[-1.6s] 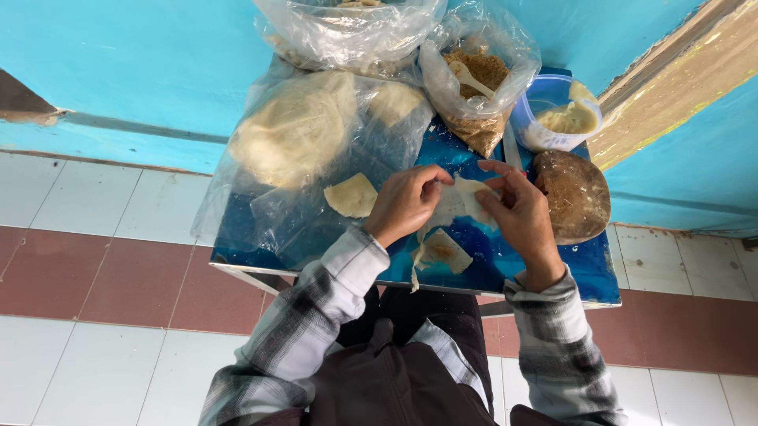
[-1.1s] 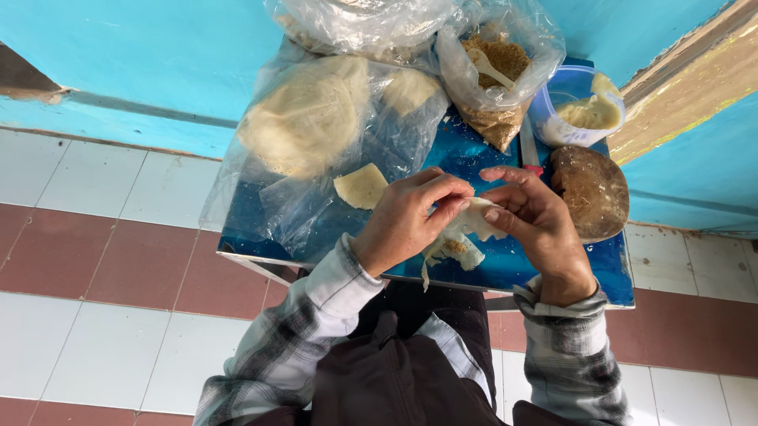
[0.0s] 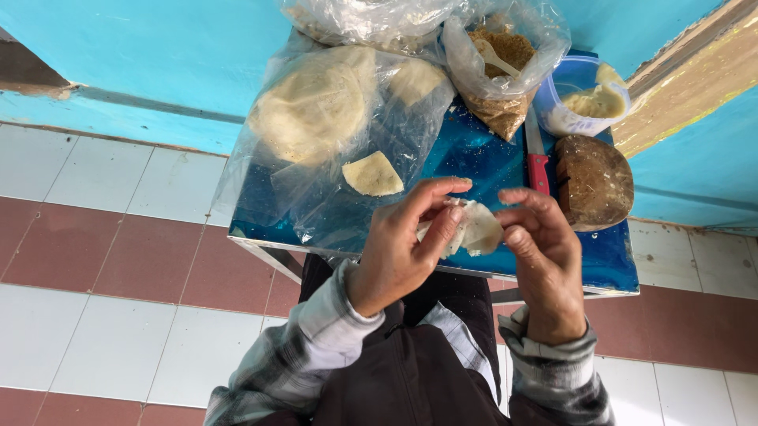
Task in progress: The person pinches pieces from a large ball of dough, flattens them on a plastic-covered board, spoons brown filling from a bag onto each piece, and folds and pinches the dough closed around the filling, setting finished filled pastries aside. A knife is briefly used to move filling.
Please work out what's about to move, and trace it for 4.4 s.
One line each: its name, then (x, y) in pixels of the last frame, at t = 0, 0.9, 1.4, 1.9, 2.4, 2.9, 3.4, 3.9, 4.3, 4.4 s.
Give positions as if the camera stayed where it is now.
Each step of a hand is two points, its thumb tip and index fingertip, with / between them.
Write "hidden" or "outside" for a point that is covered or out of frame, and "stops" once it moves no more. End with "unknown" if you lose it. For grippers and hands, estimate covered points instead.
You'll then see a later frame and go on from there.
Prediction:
red-handled knife: (535, 156) (535, 156) (546, 179) (500, 204) (489, 192) (511, 241) (531, 234) (526, 221) (513, 215) (512, 215)
thin ragged pastry wrapper: (471, 227) (462, 170) (471, 178) (464, 180) (453, 188) (443, 191) (455, 184) (448, 180) (453, 184) (454, 184)
small crumpled wrapper offcut: hidden hidden hidden hidden hidden (480, 175) (490, 164) stops
left hand: (461, 213)/(465, 186) (444, 200)/(449, 198) (466, 206)/(486, 196) (444, 172)/(448, 175) (444, 179)/(458, 176) (445, 182)/(463, 169) (470, 162)/(484, 151) (437, 200)/(444, 182) (432, 201)/(449, 189) (433, 203)/(451, 188)
right hand: (501, 232)/(508, 201) (522, 207)/(532, 186) (562, 224)/(572, 198) (504, 264)/(517, 232) (495, 251)/(497, 217) (536, 318)/(528, 270) (552, 298)/(557, 262) (553, 280)/(550, 247) (543, 267)/(529, 231) (543, 266)/(529, 230)

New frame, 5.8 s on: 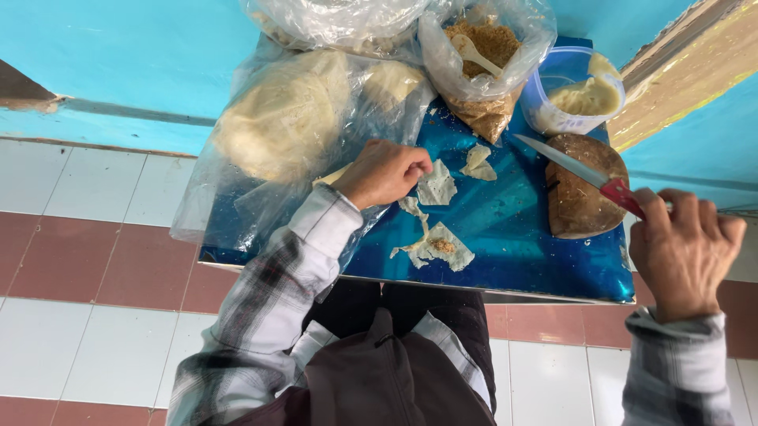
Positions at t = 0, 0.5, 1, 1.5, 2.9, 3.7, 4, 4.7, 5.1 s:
long thin wrapper strip: (420, 231) (414, 229) (443, 269) (462, 262) (493, 217) (520, 183) (528, 173) (527, 189) (512, 213)
tiny torn wrapper scrap: (410, 206) (416, 197) (444, 239) (428, 266) (406, 266) (433, 253) (428, 249) (430, 251) (427, 256)
left hand: (414, 181)/(428, 180) (414, 198)/(415, 193) (429, 251)/(427, 236) (414, 267)/(417, 261) (402, 263)/(403, 254) (428, 258)/(427, 238) (428, 255)/(422, 234) (420, 249)/(421, 234) (417, 250)/(417, 238)
right hand: (653, 221)/(646, 207) (623, 217)/(620, 167) (456, 256)/(458, 240) (477, 266)/(474, 252) (504, 190)/(499, 188) (548, 151)/(541, 137) (544, 174)/(536, 163) (557, 205)/(553, 193) (546, 190)/(542, 175)

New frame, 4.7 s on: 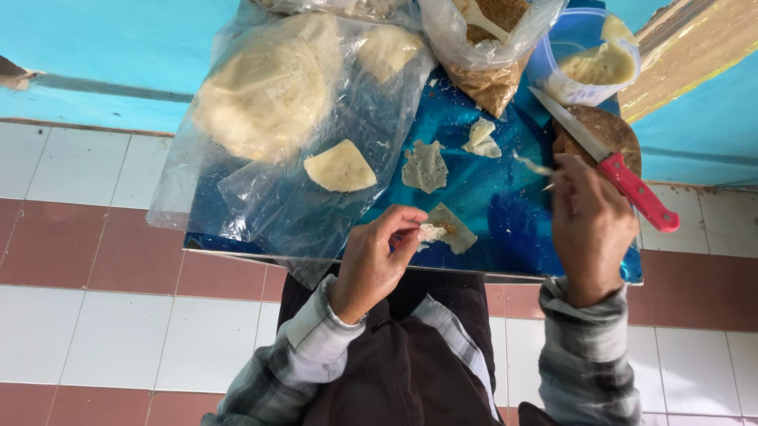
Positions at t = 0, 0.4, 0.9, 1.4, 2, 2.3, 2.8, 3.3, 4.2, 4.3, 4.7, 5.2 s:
long thin wrapper strip: (533, 167) (517, 192) stops
tiny torn wrapper scrap: (431, 233) (428, 238) (393, 253) (412, 252) (426, 245) (421, 241) (449, 258) (441, 253) hidden hidden hidden hidden
left hand: (420, 231)/(421, 215) (417, 232)/(417, 219) (385, 252)/(386, 241) (398, 250)/(398, 239) (419, 246)/(420, 230) (411, 239)/(412, 229) (442, 260)/(445, 242) (432, 256)/(430, 242) (428, 245)/(422, 240) (428, 246)/(423, 243) (432, 266)/(436, 248) (433, 269)/(434, 250)
right hand: (565, 183)/(560, 170) (554, 167)/(550, 151) (543, 47)/(575, 3) (576, 106)/(579, 84) (473, 248)/(440, 237) (482, 254)/(448, 243) (456, 262)/(468, 240) (449, 259)/(467, 244) (449, 254)/(464, 242) (451, 253)/(464, 241) (453, 247)/(466, 237) (468, 258)/(443, 239)

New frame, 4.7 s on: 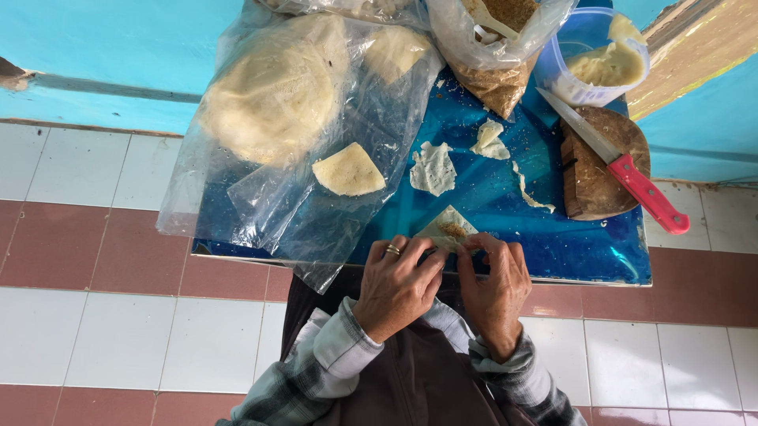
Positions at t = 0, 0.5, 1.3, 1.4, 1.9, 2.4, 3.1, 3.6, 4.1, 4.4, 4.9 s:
left hand: (440, 267)/(444, 250) (441, 270)/(441, 252) (445, 274)/(441, 257) (445, 273)/(441, 257) (445, 268)/(444, 244) (420, 240)/(417, 237) (449, 249)/(448, 234) (442, 245)/(448, 237) (451, 241)/(448, 234) (449, 236)/(448, 228) (445, 218)/(447, 212)
right hand: (460, 248)/(473, 238) (475, 259)/(451, 240) (487, 253)/(460, 247) (488, 252)/(463, 246) (489, 250)/(479, 234) (479, 247)/(489, 239) (463, 251)/(464, 236) (461, 250)/(457, 235) (459, 235)/(461, 226) (461, 249)/(461, 232) (459, 234)/(457, 214)

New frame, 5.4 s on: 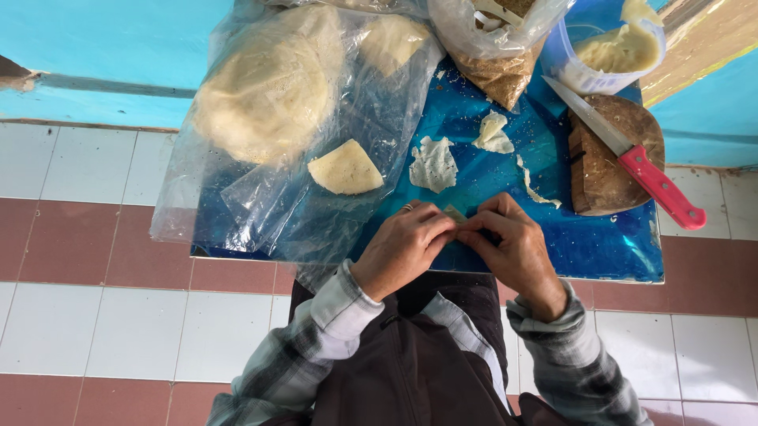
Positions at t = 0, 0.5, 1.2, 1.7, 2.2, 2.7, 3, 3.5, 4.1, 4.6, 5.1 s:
pastry wrapper with brown filling: (454, 221) (455, 224) (453, 220) (456, 217) (454, 215) (456, 220) (457, 216) (458, 210) (468, 226) (357, 6) hidden
long thin wrapper strip: (529, 189) (529, 189) (529, 189) (529, 189) (529, 189) (529, 189) (529, 189) (529, 189) (529, 189) (520, 172) (549, 152)
left hand: (450, 239)/(450, 229) (452, 224)/(448, 220) (441, 234)/(446, 224) (448, 217)/(442, 216) (445, 225)/(444, 220) (446, 227)/(450, 214) (444, 219)/(449, 215) (445, 211)/(451, 203) (454, 225)/(450, 220) (335, 30)/(335, 15) outside
right hand: (461, 235)/(464, 223) (461, 229)/(465, 218) (462, 231)/(460, 219) (461, 234)/(462, 224) (458, 215)/(468, 205) (464, 218)/(465, 209) (463, 224)/(464, 216) (470, 223)/(464, 200) (475, 231)/(480, 210) (525, 192)/(531, 183) (525, 170)/(524, 160)

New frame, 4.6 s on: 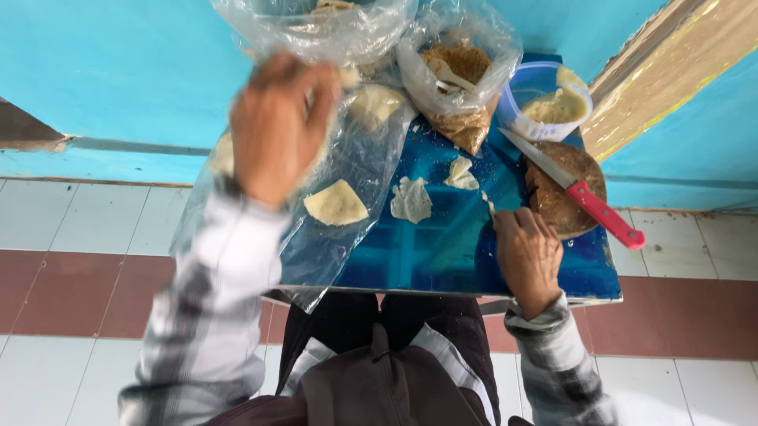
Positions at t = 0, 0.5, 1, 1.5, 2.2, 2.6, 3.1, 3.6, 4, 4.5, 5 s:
thin ragged pastry wrapper: (411, 200) (411, 200) (426, 233) (428, 239) (421, 242) stops
long thin wrapper strip: (489, 206) (508, 187) (440, 216) (433, 214) (484, 210) stops
white plastic spoon: (450, 76) (450, 76) (450, 76) (450, 76) (450, 76) (450, 76) (450, 76) (450, 76) (457, 75) (486, 60) (471, 75)
left hand: (326, 94)/(327, 84) (390, 34)/(388, 15) (401, 226)/(410, 226) (406, 255)/(408, 246) (411, 261)/(411, 252) (413, 262)/(412, 253) (411, 261)/(410, 252) (410, 260)/(408, 251) (410, 262)/(410, 251) (413, 261)/(411, 249) (409, 256)/(407, 249)
right hand: (497, 224)/(502, 217) (493, 204)/(491, 196) (457, 243)/(447, 234) (450, 218)/(451, 209) (545, 144)/(557, 132) (559, 135)/(548, 113) (488, 254)/(438, 231) (500, 234)/(459, 226) (482, 77)/(483, 75) (516, 51)/(511, 51) (493, 53)/(493, 66)

